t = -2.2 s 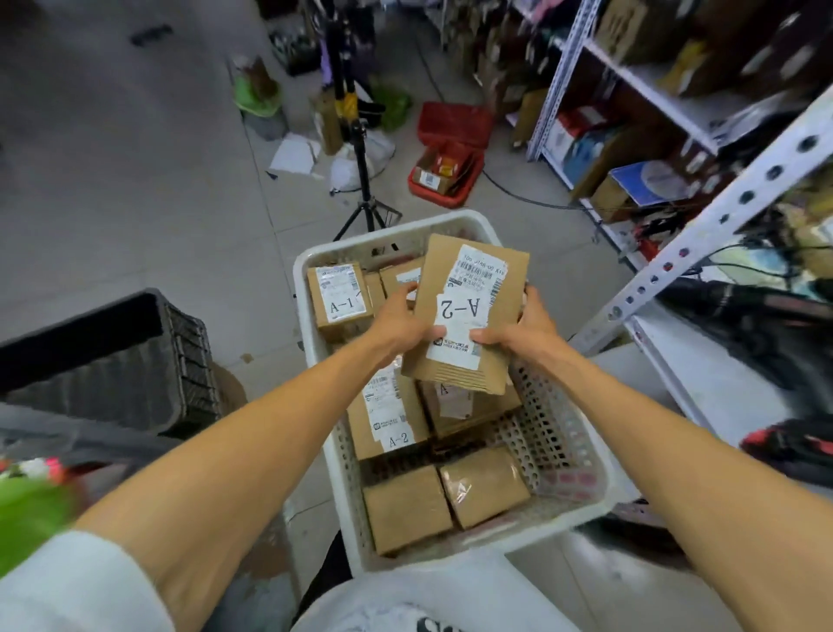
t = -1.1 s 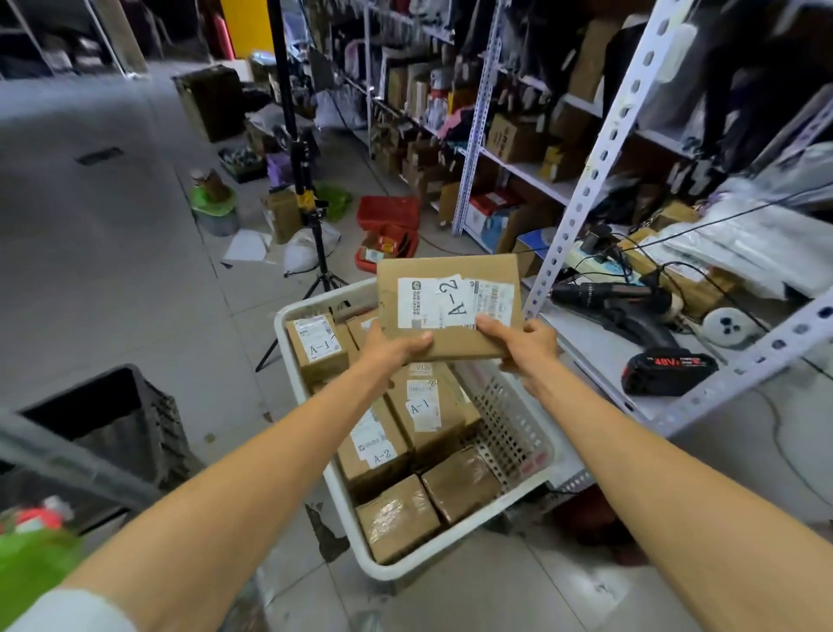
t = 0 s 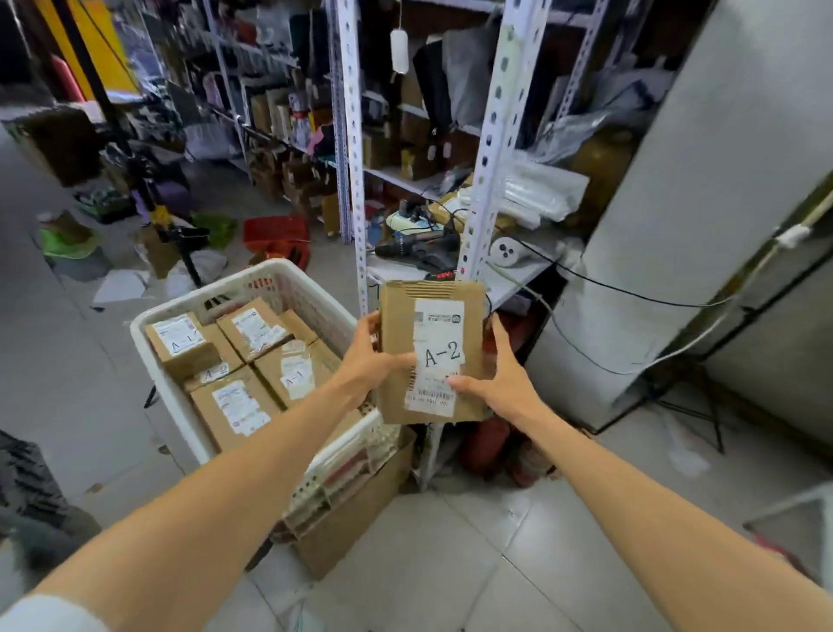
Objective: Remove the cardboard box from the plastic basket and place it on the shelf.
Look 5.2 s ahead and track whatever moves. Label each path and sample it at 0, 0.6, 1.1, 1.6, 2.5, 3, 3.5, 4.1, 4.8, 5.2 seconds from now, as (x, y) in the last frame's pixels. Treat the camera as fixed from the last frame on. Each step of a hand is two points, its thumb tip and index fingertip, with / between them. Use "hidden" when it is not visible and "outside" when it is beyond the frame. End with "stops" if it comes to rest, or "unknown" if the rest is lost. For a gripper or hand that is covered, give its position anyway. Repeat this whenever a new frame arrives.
cardboard box with A-2 sticker in the middle: (433, 352) (610, 392) outside outside hidden hidden hidden hidden hidden hidden
left hand: (417, 359)/(383, 317) (588, 417)/(549, 324) outside outside unknown
right hand: (445, 377)/(491, 315) (587, 421)/(634, 379) outside outside unknown

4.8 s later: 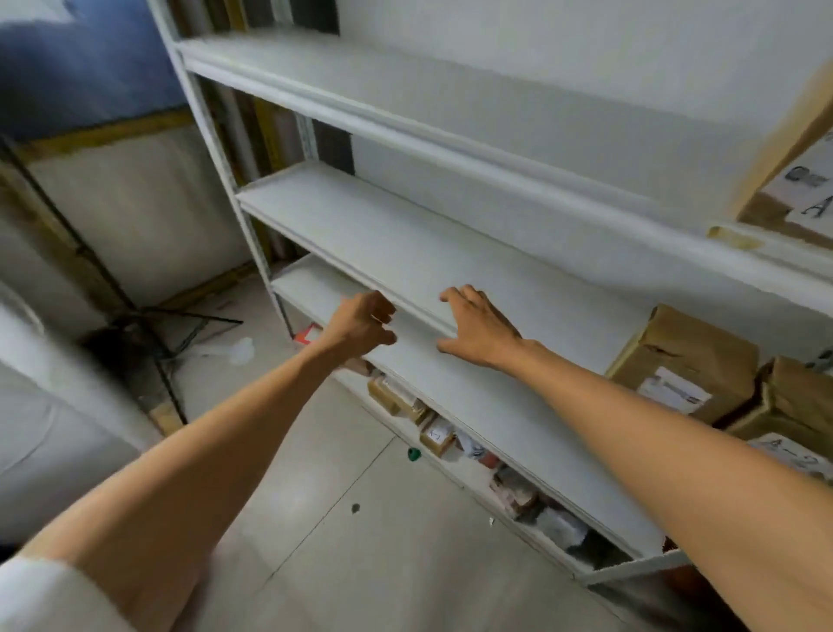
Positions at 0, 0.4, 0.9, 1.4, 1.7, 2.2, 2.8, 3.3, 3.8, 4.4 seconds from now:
left hand: (393, 337)/(391, 313) (161, 447)/(151, 422) outside unknown
right hand: (438, 343)/(442, 298) (168, 432)/(158, 382) outside unknown

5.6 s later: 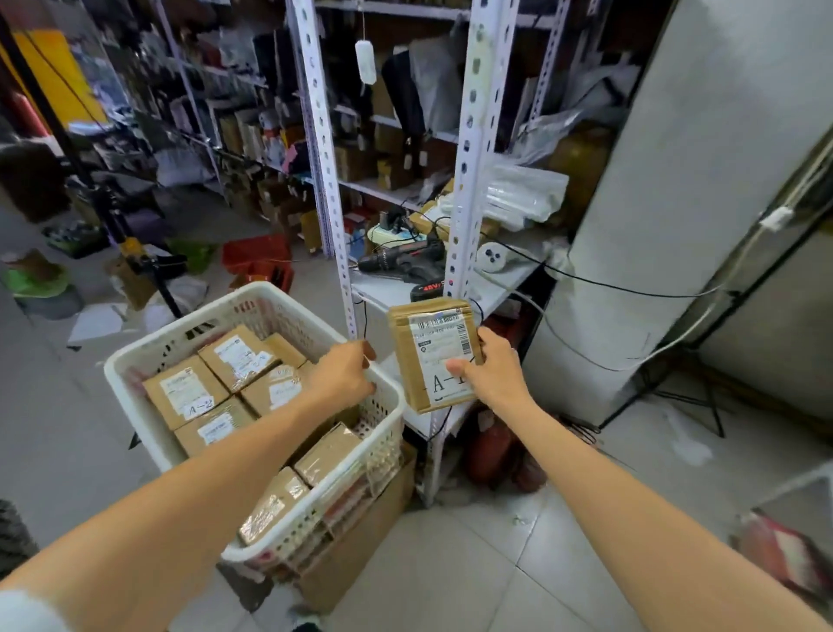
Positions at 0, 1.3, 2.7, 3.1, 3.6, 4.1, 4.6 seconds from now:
small cardboard box labelled A-1: (439, 353) outside hidden hidden hidden hidden hidden
left hand: (370, 385)/(369, 358) outside unknown

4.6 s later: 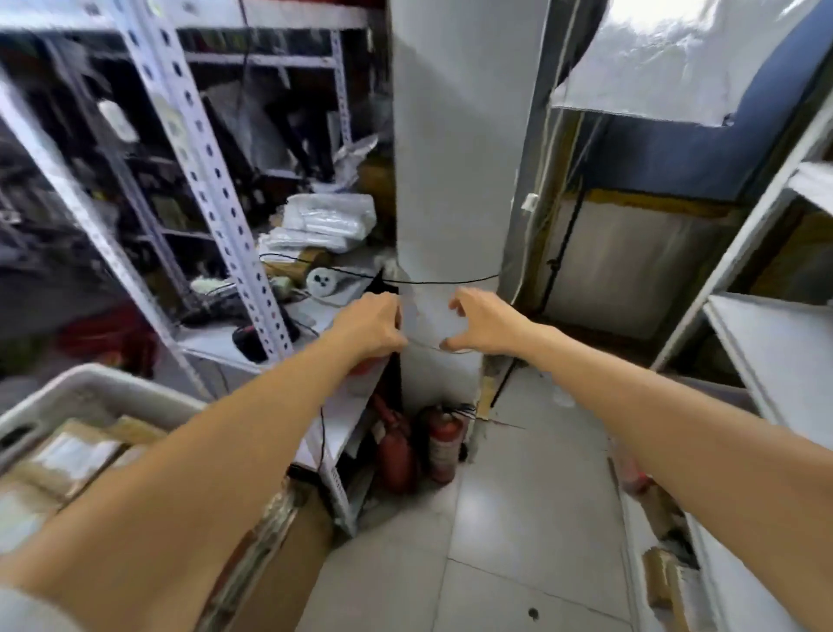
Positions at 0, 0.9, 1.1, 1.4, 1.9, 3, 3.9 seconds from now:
cardboard box labelled A-1 and marked 80: hidden (169, 499) (169, 499) (169, 499) (169, 499) (167, 496) (79, 438)
left hand: (405, 344)/(397, 325) (120, 456)/(104, 440) (91, 473)/(77, 460) (73, 503)/(55, 502) (109, 513)/(91, 511) (162, 497)/(104, 512) (58, 490)/outside
right hand: (438, 344)/(453, 306) (145, 431)/(144, 392) (128, 436)/(126, 404) (118, 453)/(108, 432) (160, 476)/(147, 463) (166, 487)/(161, 460) (63, 465)/(72, 384)

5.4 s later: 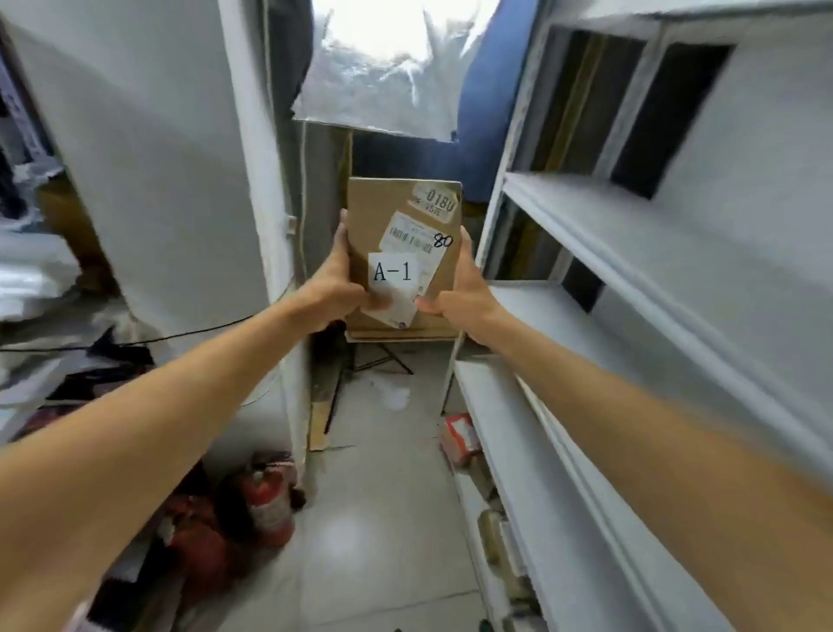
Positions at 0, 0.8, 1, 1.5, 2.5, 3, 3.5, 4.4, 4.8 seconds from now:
cardboard box labelled A-1 and marked 80: (404, 258) outside outside outside outside hidden hidden hidden hidden
left hand: (381, 307)/(350, 216) (779, 325)/(825, 262) outside outside (497, 275)/(513, 248) (244, 308)/(238, 288) outside outside outside
right hand: (410, 301)/(455, 226) outside outside outside (521, 291)/(544, 269) (263, 302)/(269, 276) outside outside outside

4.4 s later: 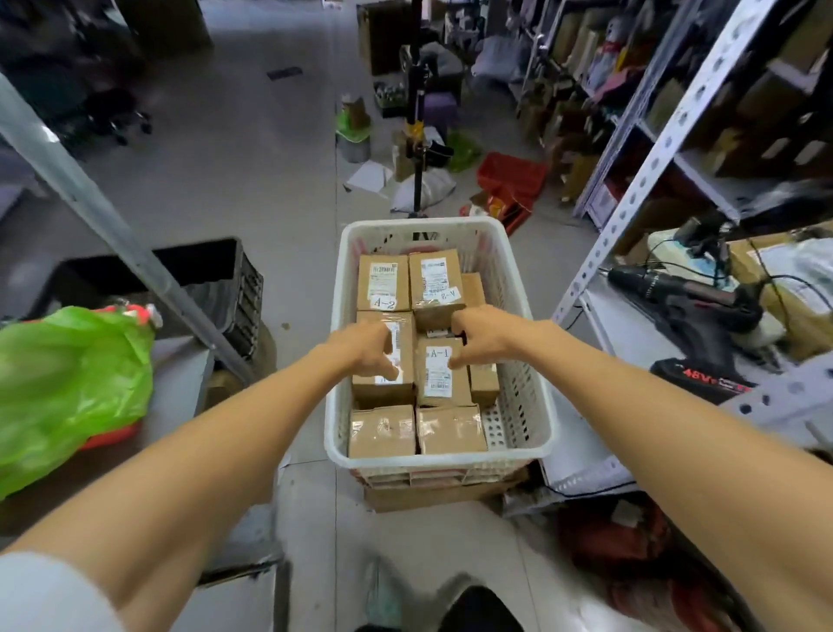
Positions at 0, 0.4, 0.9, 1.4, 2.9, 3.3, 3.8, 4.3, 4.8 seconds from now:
cardboard box with A-2 sticker at the bottom edge: (384, 352) (384, 352) (384, 352) (399, 349) (460, 348) (574, 447) outside outside hidden
left hand: (399, 374)/(389, 349) (388, 349)/(378, 331) (375, 350)/(363, 331) (397, 362)/(371, 343) (437, 400)/(413, 280) (536, 517)/(520, 341) outside/(672, 508) outside unknown
right hand: (447, 362)/(458, 338) (451, 338)/(459, 319) (407, 356)/(415, 336) (407, 353)/(426, 341) (441, 394)/(547, 320) (541, 505)/(705, 438) outside unknown

